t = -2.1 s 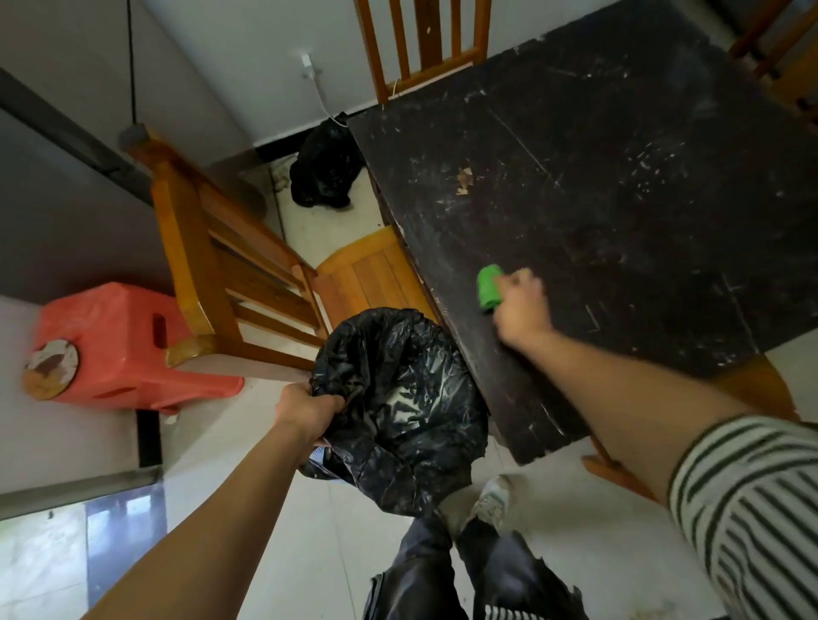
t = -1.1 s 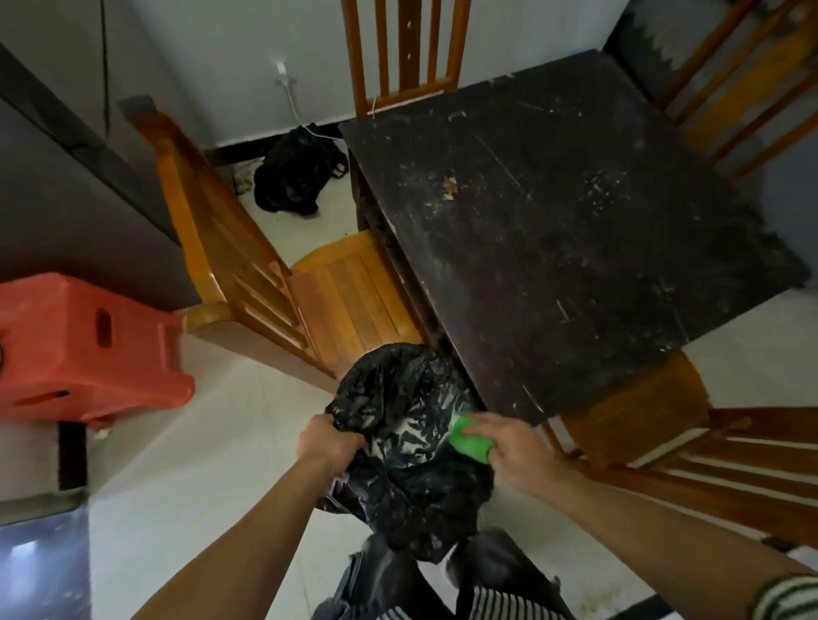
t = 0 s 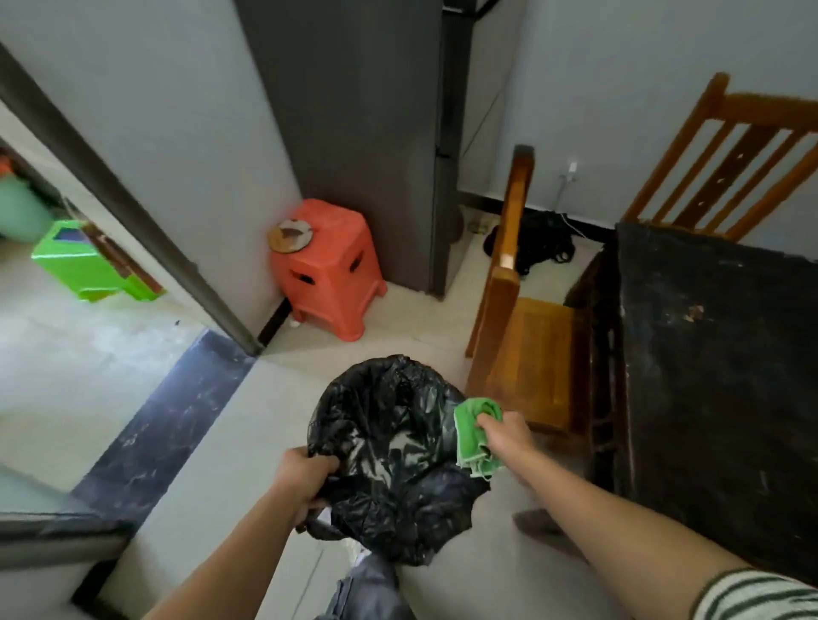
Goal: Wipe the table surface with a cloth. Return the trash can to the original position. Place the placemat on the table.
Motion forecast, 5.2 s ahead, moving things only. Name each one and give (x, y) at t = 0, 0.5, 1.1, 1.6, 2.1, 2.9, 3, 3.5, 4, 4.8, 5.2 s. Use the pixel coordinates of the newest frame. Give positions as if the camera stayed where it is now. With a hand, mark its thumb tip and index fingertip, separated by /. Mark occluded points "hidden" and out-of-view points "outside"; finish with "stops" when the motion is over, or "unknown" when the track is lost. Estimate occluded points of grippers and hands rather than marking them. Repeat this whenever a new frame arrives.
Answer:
green cloth: (476, 436) (330, 318) (315, 254) (315, 303) (309, 316) (323, 213) (326, 197) (305, 204) (313, 208) stops
trash can with black liner: (396, 454) (248, 351) (259, 265) (272, 308) (276, 316) (273, 305) stops
round orange cat placemat: (290, 236) (290, 236) (290, 236) (290, 236) (290, 236) (290, 236) (290, 236) (290, 236) (290, 236) (285, 225) (270, 213)
left hand: (333, 471)/(332, 470) (187, 380)/(188, 374) (208, 273)/(210, 278) (229, 321)/(235, 319) (243, 327)/(245, 330) (257, 245)/(256, 245) (264, 236)/(263, 236) (290, 239)/(284, 235) (276, 234)/(269, 246) (267, 217)/(270, 227) (244, 208)/(250, 200)
right hand: (477, 422)/(478, 431) (324, 304)/(329, 309) (312, 241)/(315, 249) (313, 294)/(315, 299) (309, 309)/(309, 309) (317, 206)/(324, 207) (319, 191)/(328, 189) (301, 211)/(303, 206) (306, 219)/(312, 225) (302, 215)/(306, 219) (288, 195)/(296, 200)

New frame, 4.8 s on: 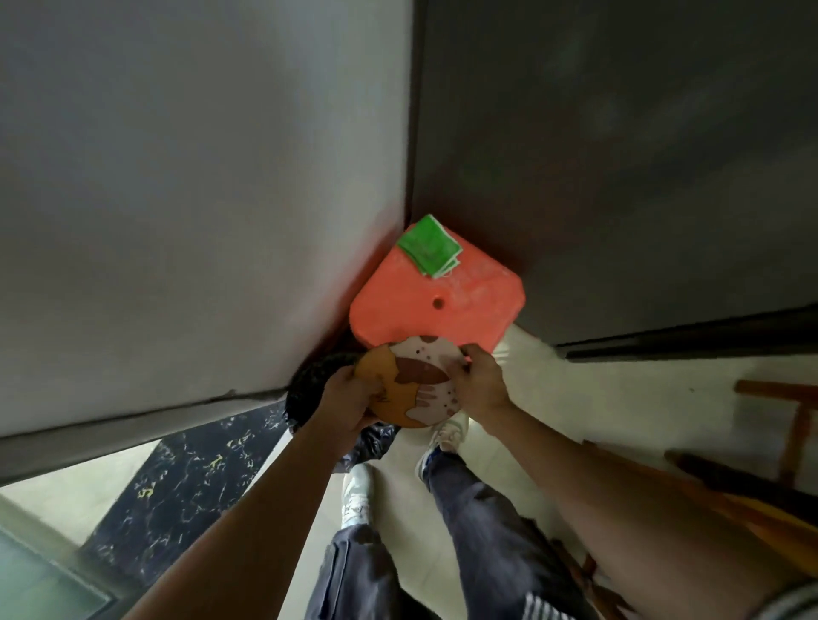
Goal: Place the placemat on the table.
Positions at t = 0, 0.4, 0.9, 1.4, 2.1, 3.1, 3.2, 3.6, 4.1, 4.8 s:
round orange cat placemat: (413, 381) (439, 528) outside outside outside outside outside stops
left hand: (386, 391)/(381, 373) (382, 538)/(386, 468) outside outside outside outside outside outside outside outside
right hand: (447, 359)/(449, 358) (499, 504)/(503, 487) outside outside outside outside outside outside outside outside

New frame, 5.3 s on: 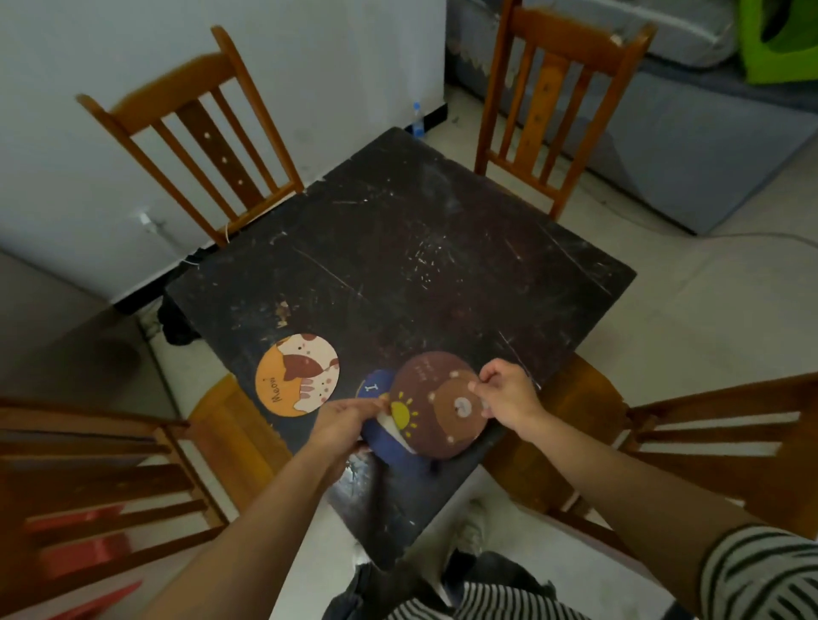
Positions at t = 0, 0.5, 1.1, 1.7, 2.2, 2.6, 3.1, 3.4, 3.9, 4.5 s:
round brown bear placemat: (438, 404) (485, 366) stops
round blue dog placemat: (387, 428) (390, 460) (459, 459) (618, 412) (587, 366) (595, 332) (649, 322) (656, 295) (631, 193) (547, 206)
left hand: (383, 404)/(389, 407) (366, 451)/(378, 444) (439, 453)/(453, 445) (605, 408)/(610, 390) (580, 374)/(584, 358) (593, 343)/(589, 331) (681, 341)/(630, 337) (688, 312)/(640, 304) (668, 200)/(646, 203) (584, 198)/(571, 201)
right hand: (471, 384)/(479, 382) (521, 360)/(524, 352) (586, 427)/(590, 417) (718, 394)/(713, 387) (635, 331)/(634, 336) (625, 292)/(623, 294) (667, 275)/(645, 268) (668, 248)/(643, 243) (629, 150)/(617, 149) (548, 166)/(551, 165)

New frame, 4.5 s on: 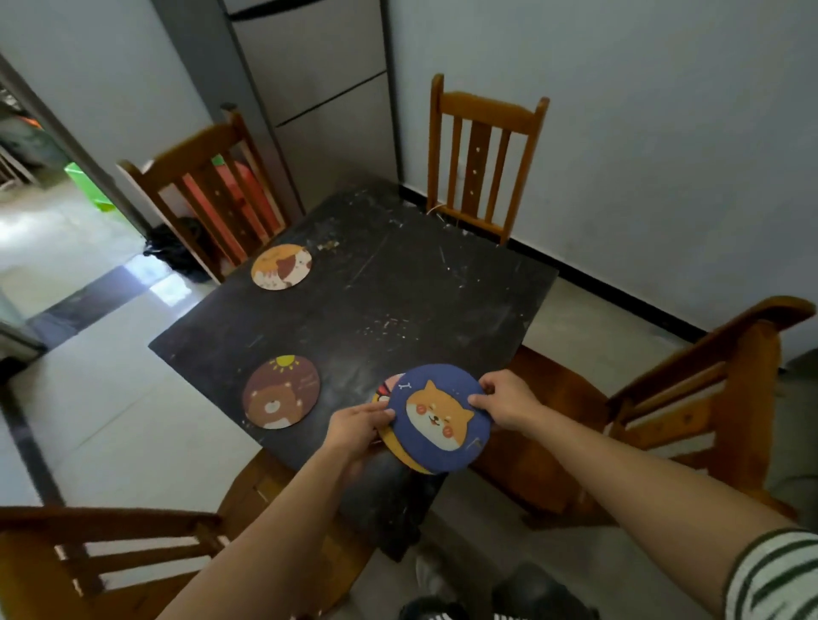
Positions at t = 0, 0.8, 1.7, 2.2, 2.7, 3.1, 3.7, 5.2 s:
round blue dog placemat: (438, 417) (452, 362) (454, 353) stops
round yellow rabbit placemat: (394, 428) (403, 391) (482, 394) (699, 348) outside outside (731, 194) (448, 206)
left hand: (394, 419)/(396, 410) (379, 392)/(381, 383) (444, 384)/(450, 372) (656, 334)/(640, 318) outside outside/(802, 245) (709, 198)/(691, 194) (467, 255)/(458, 271)
right hand: (469, 395)/(477, 402) (470, 335)/(472, 331) (512, 361)/(512, 364) (753, 321)/(749, 315) outside outside (750, 171)/(741, 174) (432, 192)/(433, 192)

